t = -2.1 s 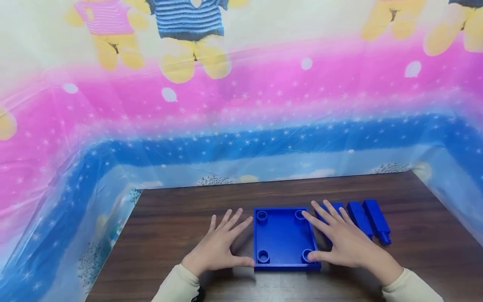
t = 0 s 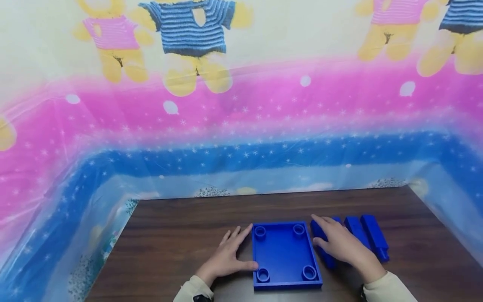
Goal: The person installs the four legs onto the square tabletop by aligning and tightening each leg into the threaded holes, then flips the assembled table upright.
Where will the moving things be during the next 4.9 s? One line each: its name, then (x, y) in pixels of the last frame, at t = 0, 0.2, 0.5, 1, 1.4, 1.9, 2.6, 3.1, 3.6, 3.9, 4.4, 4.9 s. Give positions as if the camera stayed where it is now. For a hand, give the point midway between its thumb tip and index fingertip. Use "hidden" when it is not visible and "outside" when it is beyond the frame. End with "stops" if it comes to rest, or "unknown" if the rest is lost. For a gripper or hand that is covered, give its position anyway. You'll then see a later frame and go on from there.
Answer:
blue square table leg: (322, 242) (322, 242) (322, 241) (322, 239) (323, 232) (317, 225) (311, 217) (297, 211) (276, 212) (270, 211) (263, 214) (262, 216)
right hand: (304, 224) (304, 224) (304, 223) (307, 223) (309, 212) (307, 209) (304, 208) (290, 203) (271, 206) (260, 202) (254, 205) (253, 208)

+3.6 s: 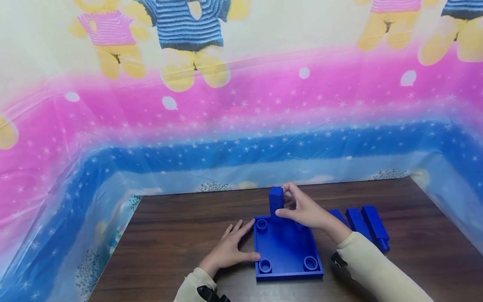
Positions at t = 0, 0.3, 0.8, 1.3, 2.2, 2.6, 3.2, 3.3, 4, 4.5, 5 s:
blue square table leg: (276, 206) (270, 205) (263, 209) (262, 211) stops
right hand: (271, 200) (261, 197) (254, 199) (253, 202) (252, 209) (255, 199) stops

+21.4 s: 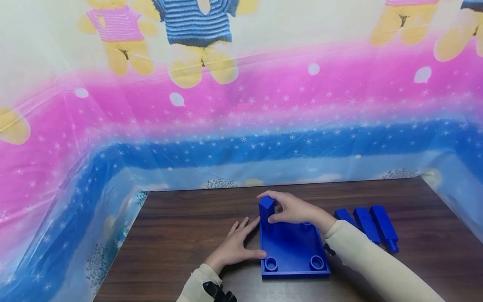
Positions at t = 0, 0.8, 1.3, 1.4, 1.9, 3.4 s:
right hand: (257, 205) (256, 206) (254, 203) (254, 203) (256, 208) (265, 196)

